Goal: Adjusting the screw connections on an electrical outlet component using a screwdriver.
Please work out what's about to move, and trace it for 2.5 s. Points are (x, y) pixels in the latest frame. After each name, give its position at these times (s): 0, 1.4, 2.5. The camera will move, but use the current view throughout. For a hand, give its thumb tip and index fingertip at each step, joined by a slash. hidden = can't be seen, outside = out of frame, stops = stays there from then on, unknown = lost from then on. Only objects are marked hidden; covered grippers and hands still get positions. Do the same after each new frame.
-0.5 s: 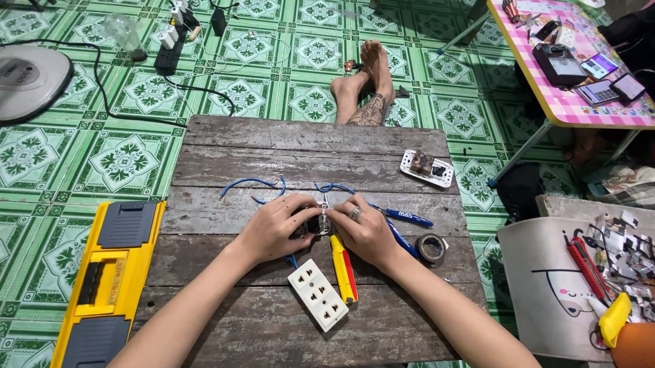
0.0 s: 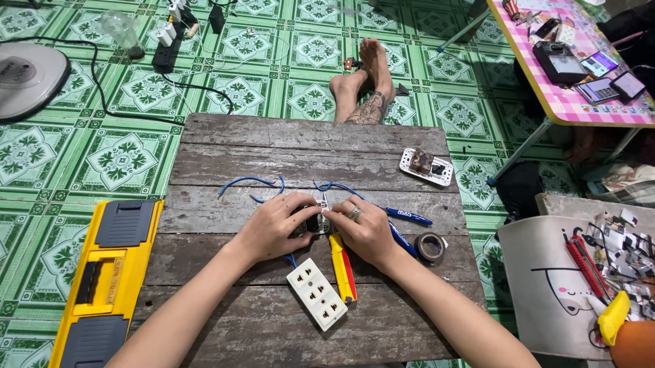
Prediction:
white outlet component with exposed terminals: (309, 221) (293, 217) (303, 157)
low weathered wooden table: (306, 234) (306, 234) (317, 181)
left hand: (312, 229)/(317, 212) (289, 243)/(288, 200) (182, 212)/(162, 218)
right hand: (331, 213)/(329, 215) (353, 223)/(349, 209) (461, 239)/(467, 231)

